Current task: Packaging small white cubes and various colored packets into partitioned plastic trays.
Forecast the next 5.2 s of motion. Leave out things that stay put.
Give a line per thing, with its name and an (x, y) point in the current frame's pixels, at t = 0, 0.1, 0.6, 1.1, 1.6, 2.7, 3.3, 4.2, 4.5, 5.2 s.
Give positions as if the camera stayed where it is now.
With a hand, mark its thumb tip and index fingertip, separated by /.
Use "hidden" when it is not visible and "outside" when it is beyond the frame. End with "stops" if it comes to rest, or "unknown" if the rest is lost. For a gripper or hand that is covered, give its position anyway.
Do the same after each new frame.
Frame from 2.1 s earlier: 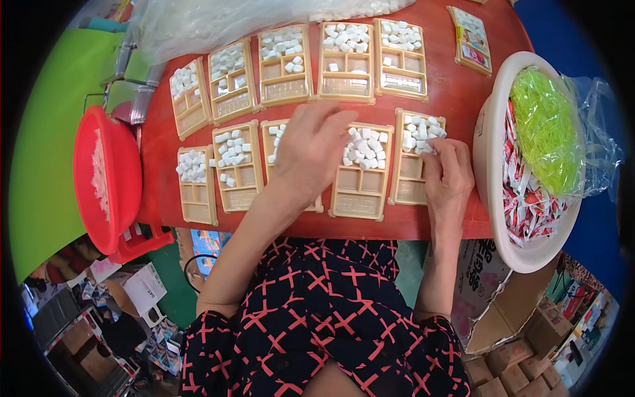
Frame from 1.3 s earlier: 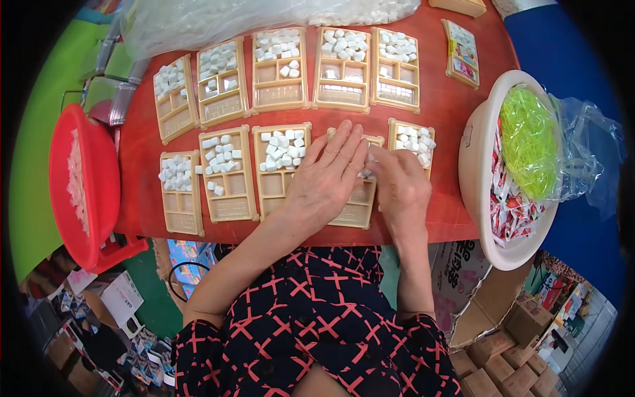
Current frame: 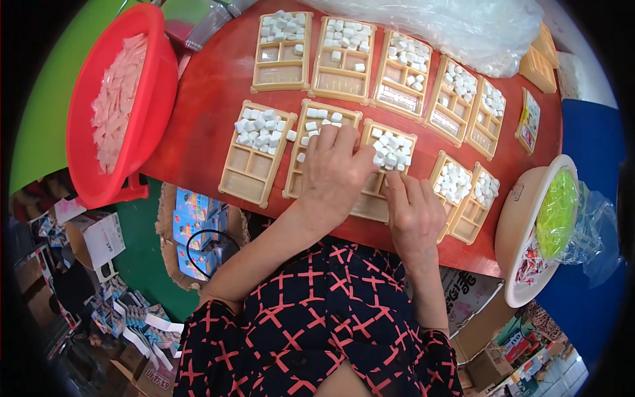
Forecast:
left hand: (368, 164)/(364, 158) (368, 165)/(367, 157) (370, 165)/(370, 160) (299, 174)/(303, 164) (312, 174)/(311, 159) (305, 140)/(299, 127) (261, 139)/(261, 123) (257, 139)/(249, 119) (255, 138)/(251, 116) (328, 145)/(332, 132)
right hand: (392, 189)/(394, 176) (389, 194)/(394, 180) (391, 194)/(392, 188) (395, 200)/(396, 195) (406, 160)/(407, 154) (327, 171)/(321, 161) (363, 122)/(366, 113) (281, 121)/(276, 111) (341, 135)/(337, 123) (375, 129)/(371, 121)

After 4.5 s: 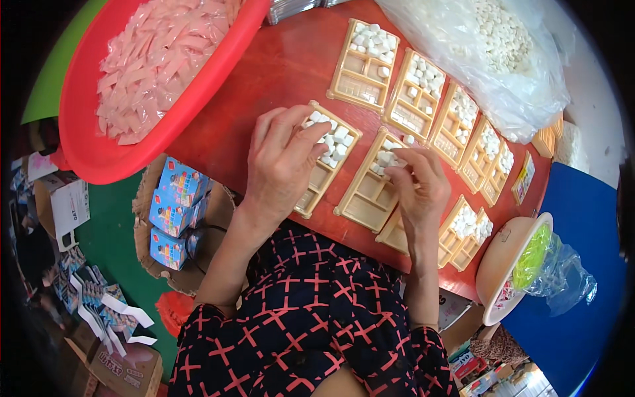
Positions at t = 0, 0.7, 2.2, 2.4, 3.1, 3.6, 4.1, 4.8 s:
beige partitioned tray: (364, 65) (364, 65) (366, 65) (360, 74) stops
left hand: (315, 144)/(325, 122) (382, 171)/(390, 160) (332, 104)/(332, 96) (327, 108)/(322, 102) (369, 50)/(379, 36) (358, 56)/(364, 50) (357, 56)/(358, 48) (377, 57)/(377, 57)
right hand: (396, 165)/(398, 154) (419, 165)/(419, 158) (418, 135)/(421, 128) (412, 144)/(416, 137) (369, 94)/(373, 89) (384, 100)/(386, 94) (436, 124)/(439, 119) (430, 117)/(432, 113)

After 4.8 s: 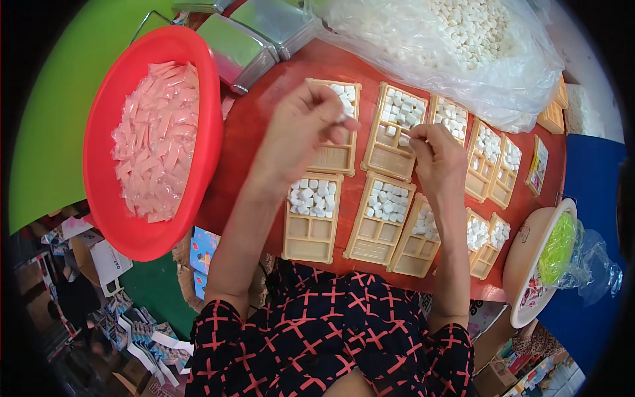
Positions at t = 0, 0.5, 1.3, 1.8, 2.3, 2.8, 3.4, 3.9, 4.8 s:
handful of small white cubes: (340, 118) (365, 123) (400, 132) (414, 147) (425, 160) (416, 161) (425, 138) (447, 146) (475, 158)
left hand: (339, 104)/(340, 102) (385, 131)/(386, 125) (412, 111)/(416, 115) (430, 135)/(434, 129) (436, 136)/(440, 141) (439, 151)/(436, 155) (448, 119)/(447, 121) (475, 55)/(470, 59) (478, 158)/(472, 159)
right hand: (415, 139)/(416, 135) (407, 142)/(409, 136) (464, 137)/(466, 132) (448, 152)/(448, 148) (456, 158)/(456, 152) (447, 119)/(449, 109) (430, 148)/(437, 120) (505, 176)/(508, 171) (502, 182)/(507, 180)

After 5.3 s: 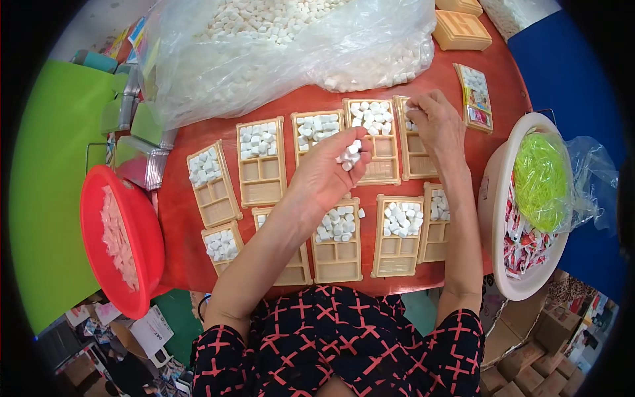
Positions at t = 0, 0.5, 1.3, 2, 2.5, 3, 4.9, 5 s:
left hand: (352, 128)/(362, 131) (343, 134)/(355, 138) (314, 128)/(305, 123) (322, 134)/(316, 134) (273, 60)/(244, 23) (231, 243)/(229, 238) (285, 269)/(289, 264) (282, 269)/(284, 264)
right hand: (418, 110)/(417, 103) (378, 125)/(375, 118) (339, 126)/(337, 120) (423, 100)/(424, 95) (411, 140)/(414, 131) (375, 210)/(375, 206) (351, 225)/(352, 219) (335, 225)/(336, 219)

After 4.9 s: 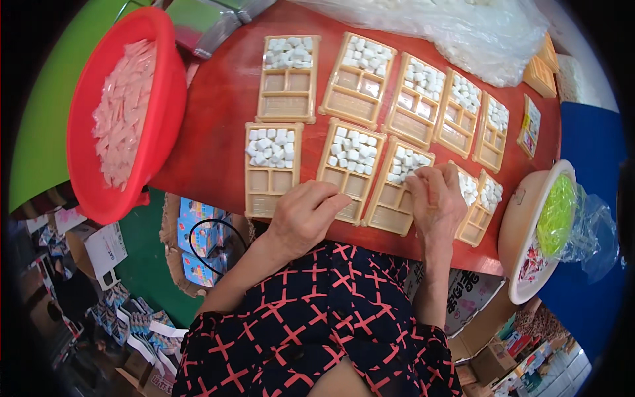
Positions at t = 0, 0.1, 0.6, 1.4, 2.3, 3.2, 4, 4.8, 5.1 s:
left hand: (327, 202)/(341, 197) (324, 202)/(337, 195) (321, 192)/(333, 182) (243, 184)/(235, 164) (246, 63)/(247, 46) (396, 160)/(404, 156) (383, 177)/(392, 171) (294, 138)/(297, 132) (274, 148)/(273, 147)
right hand: (414, 178)/(421, 172) (405, 172)/(412, 165) (359, 150)/(361, 142) (445, 225)/(475, 205) (479, 224)/(494, 215) (494, 183)/(494, 182) (502, 191)/(500, 189) (464, 187)/(463, 181) (416, 168)/(415, 164)

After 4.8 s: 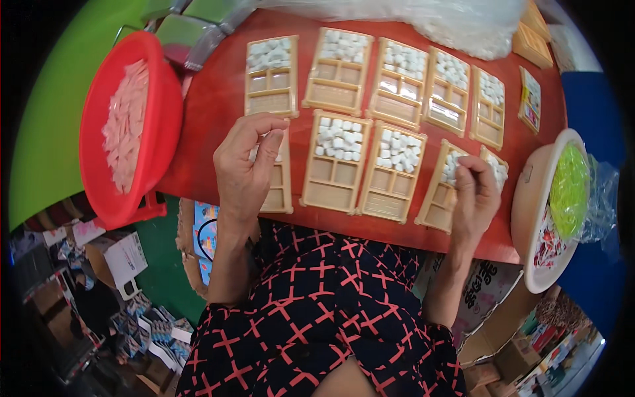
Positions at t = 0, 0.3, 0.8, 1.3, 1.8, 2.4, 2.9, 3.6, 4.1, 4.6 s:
clear bag of green plastic picks: (578, 194) (578, 194) (578, 194) (578, 194) (578, 194) (578, 194) (578, 194) (560, 189) stops
left hand: (278, 131)/(280, 125) (262, 143)/(262, 143) (332, 47)/(383, 38) (122, 315)/(92, 277) (137, 310)/(120, 215) (461, 266)/(471, 302) (519, 298)/(532, 305) (559, 194)/(552, 167) (569, 176)/(569, 171) (584, 169)/(585, 155)
right hand: (462, 166)/(461, 160) (409, 151)/(407, 147) (257, 123)/(271, 48) (151, 367)/(102, 322) (130, 263)/(121, 230) (476, 342)/(507, 285) (524, 366)/(541, 330) (563, 195)/(579, 176) (563, 191)/(569, 181) (577, 195)/(578, 190)

